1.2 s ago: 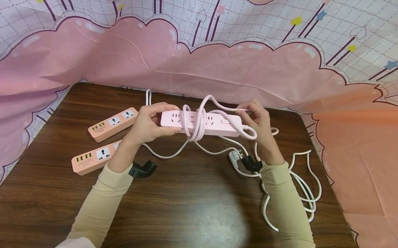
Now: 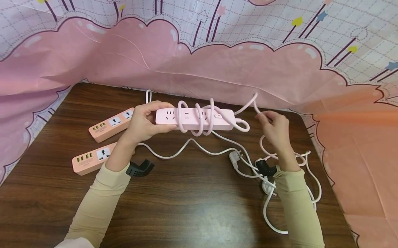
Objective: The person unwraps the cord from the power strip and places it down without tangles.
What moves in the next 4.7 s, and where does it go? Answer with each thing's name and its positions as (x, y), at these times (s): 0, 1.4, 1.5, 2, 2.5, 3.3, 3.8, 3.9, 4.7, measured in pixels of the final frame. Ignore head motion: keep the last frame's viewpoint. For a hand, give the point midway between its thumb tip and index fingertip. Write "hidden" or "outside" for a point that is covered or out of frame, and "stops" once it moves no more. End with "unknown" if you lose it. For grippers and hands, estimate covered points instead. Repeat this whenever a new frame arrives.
pink power strip with cord: (195, 118) (180, 102) (181, 102) (185, 106) (188, 111) (175, 103) (174, 101) (177, 108) (153, 99)
left hand: (176, 118) (162, 104) (163, 105) (167, 109) (170, 114) (157, 106) (156, 104) (159, 109) (138, 104)
right hand: (260, 116) (266, 156) (262, 159) (238, 139) (215, 127) (290, 131) (264, 141) (268, 133) (324, 132)

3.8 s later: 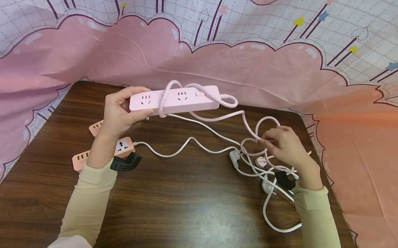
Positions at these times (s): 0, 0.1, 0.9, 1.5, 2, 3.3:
pink power strip with cord: (175, 100) (179, 107) (154, 98) (134, 114) (130, 123) hidden
left hand: (158, 103) (160, 108) (139, 103) (121, 117) (119, 125) unknown
right hand: (265, 140) (269, 133) (324, 131) (344, 133) (359, 134) unknown

